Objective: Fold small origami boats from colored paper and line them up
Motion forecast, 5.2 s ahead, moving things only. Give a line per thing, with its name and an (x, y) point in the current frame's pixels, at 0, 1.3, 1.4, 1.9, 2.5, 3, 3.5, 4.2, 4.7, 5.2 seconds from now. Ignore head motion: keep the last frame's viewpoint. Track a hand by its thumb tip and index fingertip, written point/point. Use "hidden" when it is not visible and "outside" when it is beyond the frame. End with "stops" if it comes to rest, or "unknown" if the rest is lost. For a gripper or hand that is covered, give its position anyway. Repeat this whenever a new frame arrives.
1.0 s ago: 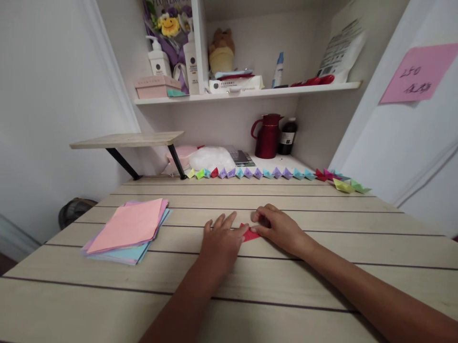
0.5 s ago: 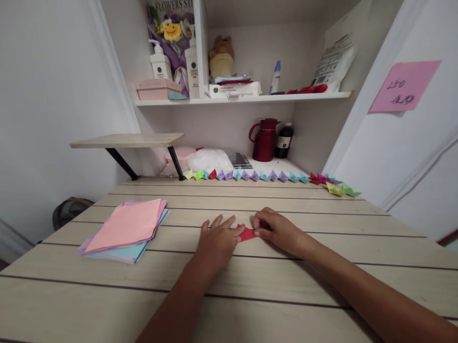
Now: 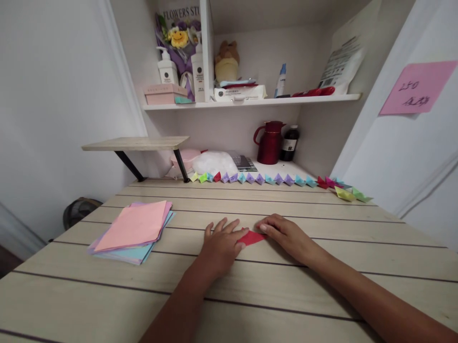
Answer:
red folded origami paper: (251, 238) (255, 233) (253, 230) (253, 227) (256, 238) (251, 225) (255, 228) stops
left hand: (242, 245)/(248, 232) (249, 241)/(245, 238) (250, 234)/(244, 227) (257, 236)/(255, 212) (255, 238)/(256, 242) (251, 225)/(244, 230) (249, 222)/(249, 233) (249, 223)/(248, 233) (245, 219)/(247, 230) (246, 218)/(249, 232)
right hand: (262, 227)/(258, 233) (256, 233)/(260, 228) (257, 228)/(260, 220) (261, 229)/(259, 220) (264, 220)/(259, 226) (255, 228)/(259, 229) (266, 213)/(262, 224) (264, 218)/(259, 223) (265, 228)/(257, 220) (265, 231)/(257, 215)

